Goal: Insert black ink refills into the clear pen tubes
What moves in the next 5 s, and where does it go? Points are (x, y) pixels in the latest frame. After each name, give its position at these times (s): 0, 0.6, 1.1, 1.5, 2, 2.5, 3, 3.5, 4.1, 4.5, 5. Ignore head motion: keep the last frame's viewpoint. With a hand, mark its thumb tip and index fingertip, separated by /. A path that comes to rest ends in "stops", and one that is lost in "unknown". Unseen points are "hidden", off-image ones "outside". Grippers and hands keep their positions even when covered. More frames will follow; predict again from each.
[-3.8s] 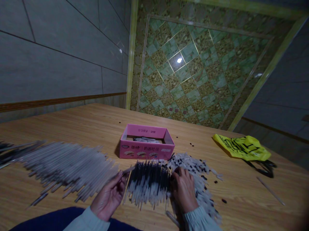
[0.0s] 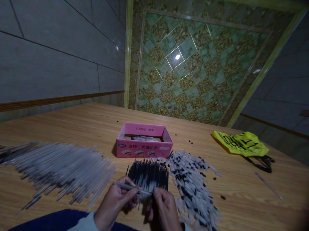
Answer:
clear pen tube: (134, 189) (132, 186) (133, 187) (132, 186) (123, 177) (119, 175) (120, 175) (122, 177) (127, 180) (130, 182) (130, 184)
left hand: (139, 188)/(133, 190) (138, 184)/(131, 188) (138, 185)/(132, 189) (136, 185)/(132, 187) (128, 175)/(125, 178) (125, 174)/(123, 175) (125, 175)/(123, 177) (127, 175)/(124, 179) (131, 177)/(129, 177) (134, 179)/(130, 178) (135, 181)/(131, 184)
right hand: (155, 187)/(149, 205) (150, 194)/(150, 196) (151, 193)/(151, 205) (149, 194)/(150, 202) (163, 183)/(162, 172) (151, 188)/(151, 171) (168, 178)/(165, 174) (184, 183)/(179, 180) (153, 191)/(154, 185) (150, 193)/(151, 189) (152, 193)/(150, 189)

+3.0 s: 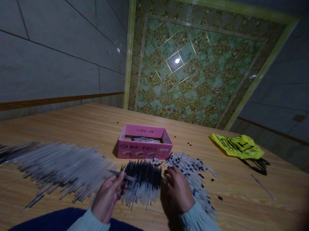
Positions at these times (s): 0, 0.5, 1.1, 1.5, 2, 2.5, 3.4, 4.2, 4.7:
clear pen tube: (121, 175) (123, 177) (129, 180) (132, 181) (132, 183) (132, 186) (131, 189) (131, 184) (131, 188)
clear pen cap: hidden hidden (153, 188) (151, 190) (150, 189) (149, 191) (150, 194) (150, 189) (149, 195)
left hand: (127, 175)/(125, 177) (129, 175)/(126, 179) (133, 177)/(130, 177) (135, 179)/(131, 179) (136, 181)/(132, 184) (136, 183)/(132, 183) (139, 189)/(134, 189) (135, 180)/(132, 182) (138, 187)/(132, 187)
right hand: (168, 179)/(165, 175) (182, 183)/(178, 181) (154, 191)/(154, 185) (151, 192)/(152, 189) (153, 193)/(150, 189) (154, 199)/(149, 190) (151, 191)/(151, 206) (151, 194)/(149, 189) (149, 195)/(150, 201)

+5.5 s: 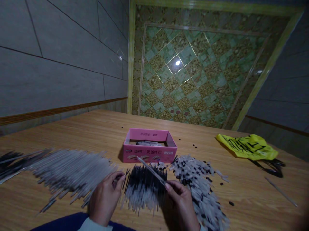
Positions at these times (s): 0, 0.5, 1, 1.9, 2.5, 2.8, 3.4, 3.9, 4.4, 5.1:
clear pen tube: (152, 171) (154, 170) (139, 185) (135, 183) (144, 194) (144, 194) (144, 198) (159, 153) (151, 143) hidden
clear pen cap: (165, 184) (166, 183) (153, 197) (161, 186) (161, 192) (160, 193) (158, 198) (169, 157) hidden hidden
left hand: (124, 177)/(124, 177) (123, 179)/(125, 179) (139, 183)/(142, 181) (138, 185)/(142, 183) (143, 196)/(151, 190) (143, 195)/(148, 193) (142, 199)/(147, 205) (122, 178)/(122, 170) (112, 186)/(113, 181) (112, 188)/(113, 186)
right hand: (165, 184)/(164, 185) (167, 184)/(165, 186) (156, 196)/(155, 201) (163, 187)/(160, 186) (163, 191)/(161, 191) (163, 194)/(159, 192) (161, 195)/(157, 202) (172, 158)/(169, 155) (158, 144)/(156, 144) (162, 201)/(157, 199)

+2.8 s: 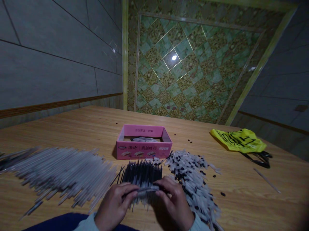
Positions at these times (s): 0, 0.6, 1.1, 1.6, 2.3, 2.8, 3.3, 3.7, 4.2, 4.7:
clear pen tube: (138, 191) (137, 195) (154, 148) (146, 139) hidden hidden hidden hidden hidden hidden
clear pen cap: (154, 189) (152, 193) (164, 152) hidden hidden hidden hidden hidden hidden hidden
clear pen tube: hidden hidden hidden hidden hidden (110, 174) (123, 180) (124, 180) (124, 181) (129, 184)
left hand: (137, 192)/(142, 189) (136, 196)/(141, 201) (115, 176)/(115, 167) (104, 184)/(106, 178) (105, 186)/(107, 183) (111, 175)/(111, 177) (125, 177)/(126, 172) (126, 179)/(124, 175) (131, 181)/(135, 176) (130, 186)/(139, 178)
right hand: (157, 190)/(153, 188) (155, 191)/(152, 197) (166, 153)/(164, 151) (153, 140)/(151, 140) (156, 196)/(152, 194) (157, 199)/(154, 198) (159, 199)/(154, 198) (157, 197)/(153, 196) (177, 179)/(176, 176) (182, 177)/(182, 174)

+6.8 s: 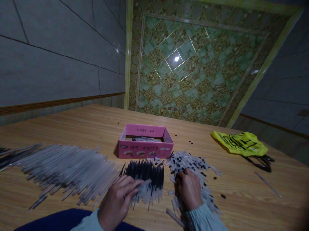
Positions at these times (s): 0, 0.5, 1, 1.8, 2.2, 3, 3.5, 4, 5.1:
clear pen tube: (136, 185) (136, 185) (136, 185) (137, 187) (138, 188) (139, 190) (140, 192) stops
small black pen plug: hidden hidden (168, 186) (165, 184) (160, 187) (159, 187) (156, 189) (155, 191) (154, 191)
left hand: (137, 189)/(144, 182) (136, 189)/(144, 181) (136, 190)/(144, 183) (138, 190)/(146, 184) (138, 192)/(147, 185) (139, 194)/(147, 188) (138, 195)/(148, 190) (137, 196)/(148, 192) (136, 195)/(146, 195)
right hand: (181, 179)/(179, 180) (179, 180)/(177, 183) (172, 182)/(172, 184) (168, 185)/(166, 183) (160, 191)/(160, 184) (158, 190)/(159, 187) (158, 193)/(156, 191) (157, 192)/(154, 194) (155, 193)/(156, 198)

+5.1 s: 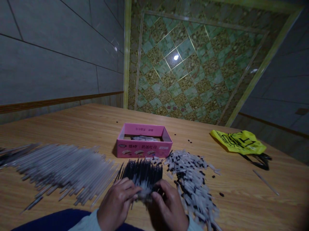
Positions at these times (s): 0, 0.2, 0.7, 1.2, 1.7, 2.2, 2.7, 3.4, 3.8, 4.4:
clear pen tube: (138, 192) (138, 193) (132, 187) (125, 179) (125, 179) (128, 181) (129, 186) (129, 182) (131, 185) (132, 188)
small black pen plug: (152, 191) (146, 186) (130, 175) (115, 164) (112, 170) (113, 170) (127, 162) (112, 174) (114, 176) (114, 180)
clear pen cap: hidden hidden hidden hidden (163, 183) (151, 189) (156, 183) (150, 189) (149, 192) (150, 195)
left hand: (134, 195)/(143, 195) (135, 196)/(143, 197) (133, 188)/(138, 184) (130, 176)/(125, 173) (129, 176)/(124, 175) (132, 177)/(123, 175) (132, 179)/(132, 179) (131, 178)/(125, 178) (135, 180)/(127, 182) (137, 186)/(131, 187)
right hand: (153, 192)/(154, 197) (154, 191)/(155, 201) (166, 179)/(169, 193) (175, 191)/(168, 191) (163, 181)/(162, 175) (155, 190)/(158, 190) (161, 182)/(159, 181) (155, 191)/(157, 191) (149, 194)/(150, 193) (151, 195)/(153, 197)

